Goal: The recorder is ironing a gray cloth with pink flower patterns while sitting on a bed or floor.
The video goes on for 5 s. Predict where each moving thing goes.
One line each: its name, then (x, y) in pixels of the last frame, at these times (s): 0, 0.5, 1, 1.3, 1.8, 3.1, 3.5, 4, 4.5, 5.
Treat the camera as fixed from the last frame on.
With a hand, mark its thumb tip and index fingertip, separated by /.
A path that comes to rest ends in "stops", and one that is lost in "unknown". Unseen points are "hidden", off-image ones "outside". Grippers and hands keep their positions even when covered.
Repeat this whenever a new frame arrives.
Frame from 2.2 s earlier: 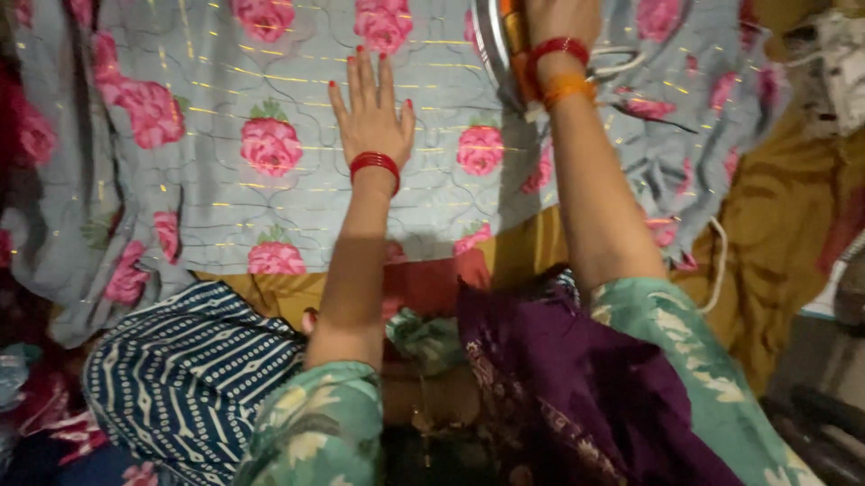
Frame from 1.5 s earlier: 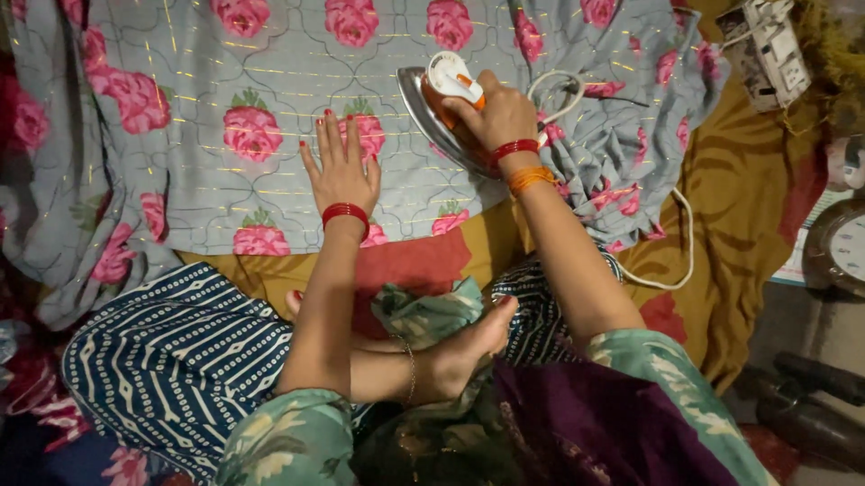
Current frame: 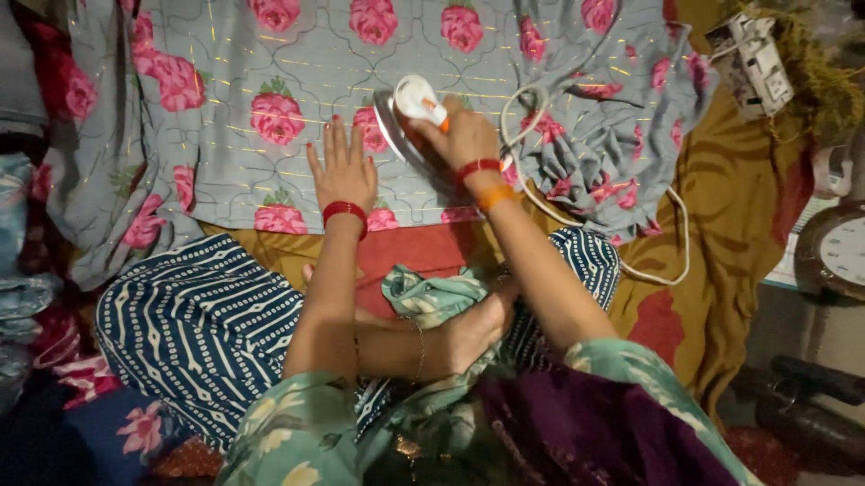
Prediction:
white and orange electric iron: (432, 135) (425, 128) (406, 67) (406, 67) (394, 155) (359, 136) (348, 175) (321, 114) (330, 161) (328, 180)
left hand: (369, 162)/(354, 124) (360, 158)/(344, 121) (365, 161)/(347, 125) (367, 162)/(347, 122) (323, 168)/(293, 135) (326, 171)/(294, 130) (322, 195)/(279, 141) (329, 203)/(279, 141) (299, 195)/(247, 147) (299, 193)/(250, 147)
right hand: (413, 120)/(447, 110) (403, 125)/(439, 112) (386, 52)/(426, 47) (381, 45)/(418, 35) (372, 144)/(408, 129) (334, 121)/(369, 105) (324, 170)/(359, 151) (292, 105)/(333, 88) (305, 153)/(341, 134) (303, 179)/(340, 158)

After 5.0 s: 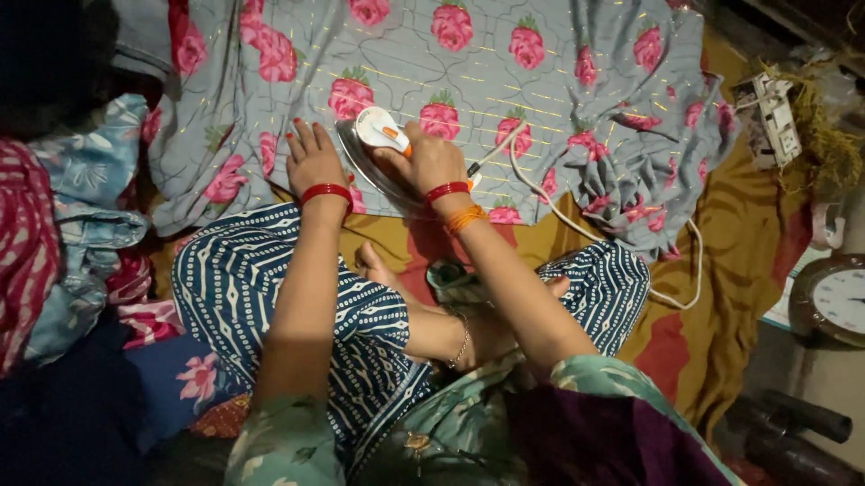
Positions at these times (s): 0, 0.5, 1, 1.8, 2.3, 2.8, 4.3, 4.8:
white and orange electric iron: (395, 159) (390, 131) (403, 168) (430, 145) (444, 142) (454, 120) (493, 158) (508, 131)
gray cloth with pink flowers: (441, 103) (441, 103) (441, 103) (441, 103) (441, 103) (441, 103) (474, 117) (460, 121)
left hand: (348, 174)/(313, 123) (354, 171)/(327, 121) (348, 158)/(331, 122) (383, 169)/(363, 122) (397, 172)/(370, 121) (405, 167)/(377, 125) (497, 157)/(491, 114) (510, 132)/(512, 85)
right hand: (375, 155)/(407, 142) (369, 120)/(404, 109) (385, 157)/(418, 149) (417, 132)/(427, 123) (434, 121)/(454, 128) (446, 95)/(464, 106) (563, 151)/(583, 134) (574, 130)/(578, 136)

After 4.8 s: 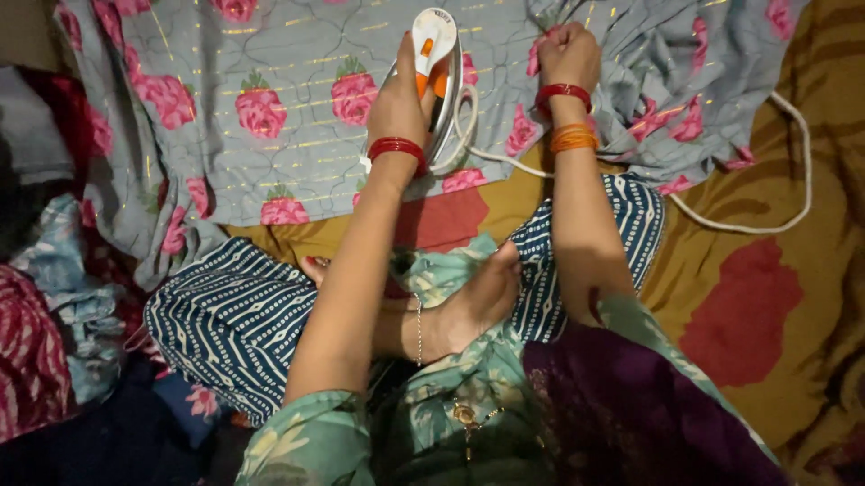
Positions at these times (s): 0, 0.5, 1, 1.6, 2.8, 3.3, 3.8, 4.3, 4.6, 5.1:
white and orange electric iron: (424, 89) (428, 123) (445, 100) (457, 123) (466, 111) (493, 69) (474, 125) (492, 81) (494, 80) (483, 107)
gray cloth with pink flowers: (403, 81) (402, 75) (404, 79) (399, 74) (391, 74) (392, 83) (390, 78) (387, 84) (389, 69) (389, 69)
left hand: (429, 88)/(402, 33) (431, 122)/(407, 69) (454, 100)/(433, 45) (467, 122)/(449, 68) (478, 109)/(456, 54) (505, 68)/(485, 9) (492, 117)/(464, 68) (506, 66)/(478, 17) (484, 90)/(467, 47) (351, 165)/(327, 129)
right hand: (546, 37)/(555, 42) (549, 77)/(572, 55) (550, 48)/(588, 18) (589, 46)/(600, 45) (603, 22)/(614, 30) (552, 42)/(568, 16) (570, 37)/(580, 34) (540, 25)/(548, 28) (487, 63)/(524, 21) (486, 104)/(509, 55)

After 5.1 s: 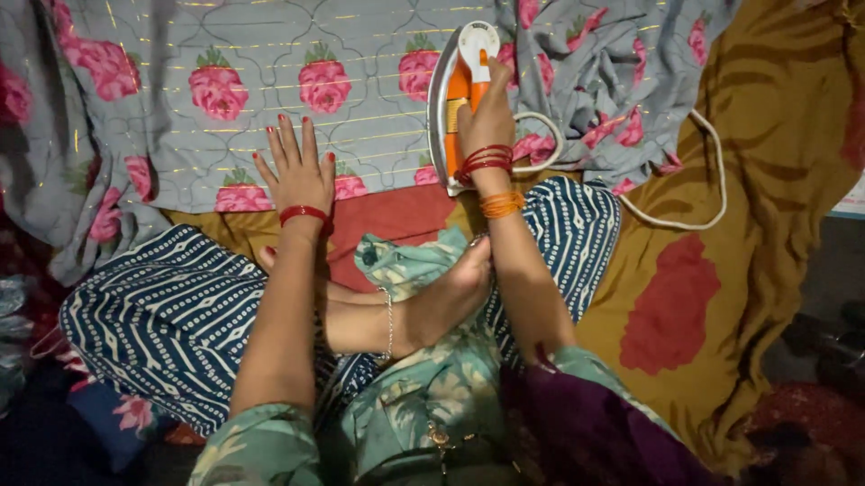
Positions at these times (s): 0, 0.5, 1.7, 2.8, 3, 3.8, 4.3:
white and orange electric iron: (468, 105) (473, 33) (425, 45) (356, 73) (350, 109) (316, 78) (308, 146)
left hand: (329, 156)/(305, 117) (332, 158)/(307, 119) (349, 167)/(306, 119) (308, 165)/(264, 121) (304, 164)/(261, 121) (298, 153)/(252, 117) (286, 171)/(222, 118)
right hand: (470, 102)/(495, 57) (471, 6)/outside (427, 27)/outside (361, 65)/(362, 35) (356, 102)/(355, 74) (323, 71)/(318, 40) (288, 137)/(305, 104)

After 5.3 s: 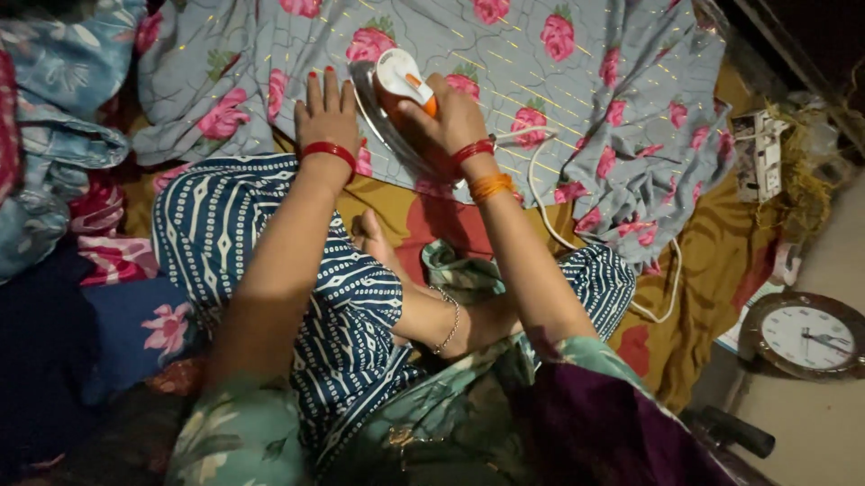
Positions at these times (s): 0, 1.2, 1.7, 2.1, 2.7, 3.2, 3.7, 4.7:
white and orange electric iron: (411, 116) (410, 132) (408, 86) (410, 135) (400, 93) (406, 162) (391, 118) (404, 53)
left hand: (362, 138)/(348, 79) (344, 107)/(342, 68) (339, 114)/(346, 67) (334, 124)/(326, 66) (333, 101)/(334, 68) (317, 96)/(322, 68) (325, 89)/(329, 60) (348, 82)/(349, 42)
right hand: (402, 101)/(428, 89) (402, 120)/(429, 112) (397, 69)/(423, 57) (413, 132)/(427, 108) (407, 94)/(419, 69) (415, 167)/(419, 142) (398, 118)/(410, 93) (411, 45)/(426, 16)

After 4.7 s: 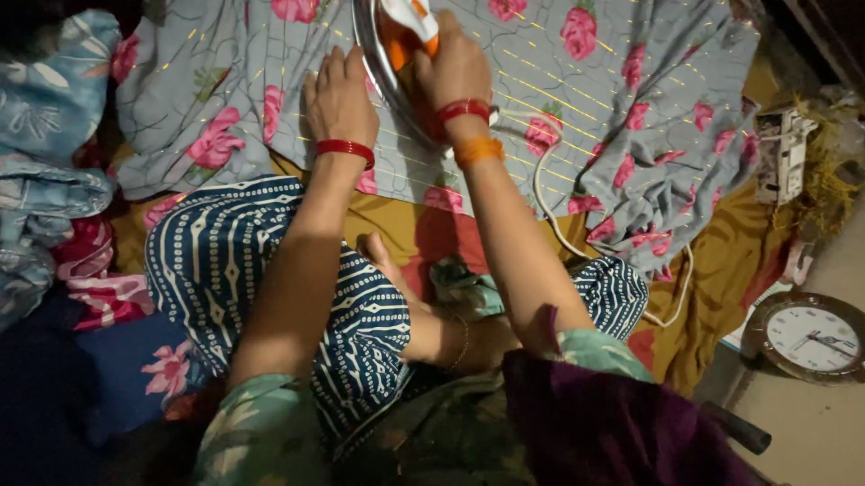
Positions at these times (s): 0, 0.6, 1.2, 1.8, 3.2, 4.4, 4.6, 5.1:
white and orange electric iron: (414, 62) (449, 122) (454, 55) (476, 108) (495, 120) (537, 117) (551, 99) (557, 145)
left hand: (352, 91)/(353, 48) (378, 114)/(365, 60) (394, 124)/(381, 61) (394, 136)/(382, 63) (393, 135)/(382, 65) (386, 139)/(374, 71) (387, 139)/(374, 71) (391, 127)/(383, 72)
right hand: (422, 52)/(438, 21) (457, 116)/(476, 89) (463, 36)/(481, 10) (480, 97)/(502, 83) (503, 113)/(522, 99) (550, 104)/(566, 95) (562, 89)/(579, 81) (565, 133)/(586, 127)

